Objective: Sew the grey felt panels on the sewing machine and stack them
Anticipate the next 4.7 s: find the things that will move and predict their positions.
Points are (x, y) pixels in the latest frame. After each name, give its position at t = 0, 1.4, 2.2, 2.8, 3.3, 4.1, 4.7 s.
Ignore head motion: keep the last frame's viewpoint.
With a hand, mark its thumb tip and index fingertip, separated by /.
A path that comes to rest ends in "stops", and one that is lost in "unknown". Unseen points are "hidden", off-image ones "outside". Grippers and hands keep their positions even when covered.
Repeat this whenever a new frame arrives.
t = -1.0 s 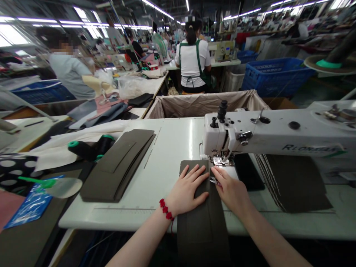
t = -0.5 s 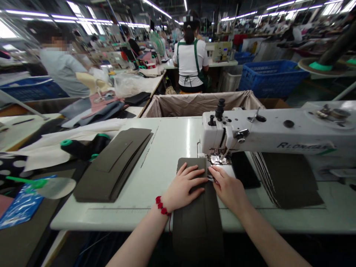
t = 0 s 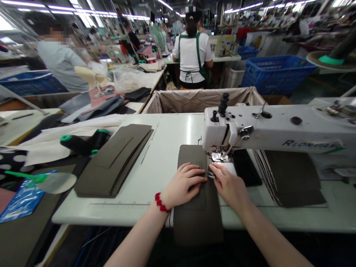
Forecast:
grey felt panel: (196, 194) (193, 150) (192, 138) (191, 136) (191, 137) (191, 148) (182, 207)
thread snips: (212, 176) (213, 176) (214, 177) (213, 176) (213, 177) (215, 176) (261, 232)
left hand: (200, 184)/(209, 182) (197, 178)/(206, 172) (199, 177)/(203, 161) (199, 176)/(202, 160) (198, 177)/(201, 160) (193, 168)/(191, 160) (169, 210)/(183, 196)
right hand: (218, 178)/(210, 166) (218, 178)/(210, 166) (218, 178)/(210, 168) (218, 178)/(210, 168) (217, 178)/(211, 168) (217, 178)/(210, 168) (253, 229)/(250, 228)

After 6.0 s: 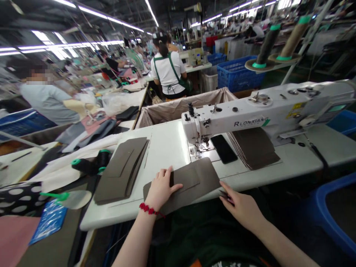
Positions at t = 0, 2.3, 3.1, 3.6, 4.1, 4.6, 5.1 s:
grey felt panel: (182, 185) (213, 180) (188, 188) (193, 182) stops
thread snips: (227, 197) (242, 175) (202, 161) stops
left hand: (180, 183)/(172, 168) (203, 191)/(200, 170) (192, 178)/(191, 163) (198, 175)/(197, 157) (198, 176)/(197, 158) (197, 174)/(197, 158) (196, 172)/(197, 158)
right hand: (225, 197)/(222, 182) (235, 178)/(235, 180) (205, 162)/(198, 155) stops

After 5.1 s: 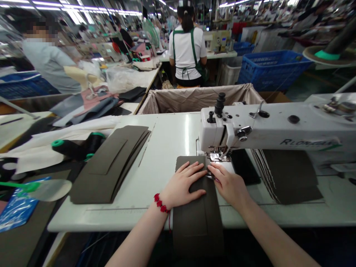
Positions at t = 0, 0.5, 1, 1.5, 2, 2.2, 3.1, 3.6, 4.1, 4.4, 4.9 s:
grey felt panel: (196, 208) (194, 194) (194, 176) (192, 159) (190, 145) (190, 143) (189, 137) (189, 137) (167, 202) (167, 207) (174, 212)
thread snips: (212, 176) (211, 176) (212, 176) (212, 175) (212, 177) (212, 176) (213, 176) (215, 177) (216, 177) (217, 178) (225, 211)
left hand: (204, 192)/(208, 172) (202, 187)/(209, 181) (199, 181)/(206, 171) (198, 179)/(205, 171) (197, 178)/(204, 170) (197, 177)/(203, 168) (198, 177)/(201, 161) (199, 176)/(198, 159) (184, 208)/(185, 189) (184, 214)/(186, 194) (184, 195)/(183, 176)
right hand: (217, 178)/(209, 166) (218, 178)/(209, 166) (217, 177)/(209, 166) (218, 178)/(209, 167) (218, 177)/(209, 166) (218, 177)/(209, 166) (218, 178)/(209, 166) (218, 178)/(209, 168) (218, 179)/(211, 169) (218, 179)/(211, 169) (222, 213)/(219, 205)

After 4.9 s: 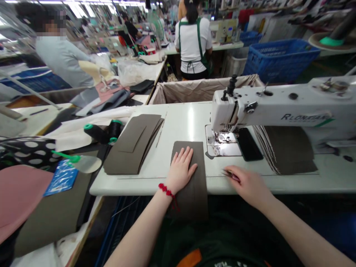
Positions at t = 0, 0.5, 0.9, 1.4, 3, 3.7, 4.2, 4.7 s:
grey felt panel: (189, 178) (205, 205) (205, 201) hidden hidden (130, 143) stops
grey felt panel: hidden hidden hidden hidden outside outside (219, 194) (205, 186)
thread snips: (231, 176) (250, 195) (249, 190) (248, 188) hidden outside (236, 172) (220, 152)
left hand: (197, 166)/(195, 151) (221, 198)/(229, 180) (221, 203)/(232, 184) unknown
right hand: (229, 177)/(226, 172) (247, 198)/(249, 200) (248, 195)/(249, 199) (250, 192)/(249, 196) outside outside (231, 175)/(228, 175) (224, 155)/(216, 145)

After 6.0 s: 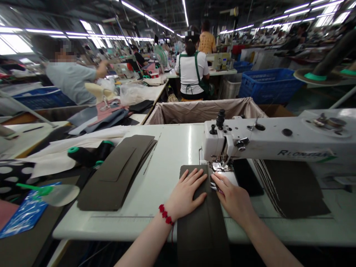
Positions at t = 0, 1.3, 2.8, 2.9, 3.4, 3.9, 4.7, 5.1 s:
grey felt panel: (201, 219) (197, 190) (193, 150) (193, 149) (193, 149) (192, 148) (181, 184) (174, 228)
thread snips: (215, 187) (215, 188) (217, 188) (218, 189) (218, 189) (217, 188) (219, 189) outside
left hand: (206, 195)/(209, 176) (202, 193)/(210, 190) (204, 189)/(206, 174) (204, 189)/(206, 173) unknown
right hand: (221, 190)/(212, 176) (216, 190)/(213, 178) (219, 190)/(213, 178) (220, 190)/(213, 179) (220, 190)/(213, 178) (220, 190)/(213, 178) (221, 191)/(214, 180) outside/(241, 247)

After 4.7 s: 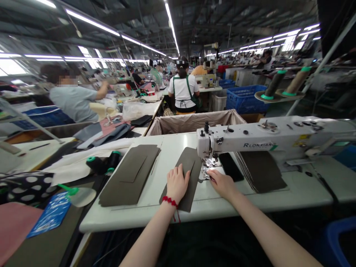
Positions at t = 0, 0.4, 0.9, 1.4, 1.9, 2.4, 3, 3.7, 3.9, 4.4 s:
grey felt panel: (182, 178) (180, 211) (193, 204) (192, 201) stops
thread snips: (211, 178) (237, 228) (239, 224) (241, 216) (238, 214) stops
left hand: (188, 173)/(184, 166) (177, 213)/(184, 197) (206, 203)/(208, 190) (227, 216)/(227, 196) (229, 210)/(229, 198) (228, 210)/(229, 197) (228, 214)/(230, 197) (226, 206)/(230, 197) stops
right hand: (212, 179)/(207, 173) (237, 225)/(228, 214) (238, 229)/(240, 237) (240, 221)/(242, 225) (238, 220)/(241, 223) (237, 216)/(239, 220) (239, 217)/(240, 221) (239, 214)/(241, 221) (239, 216)/(241, 223) (236, 214)/(239, 224)

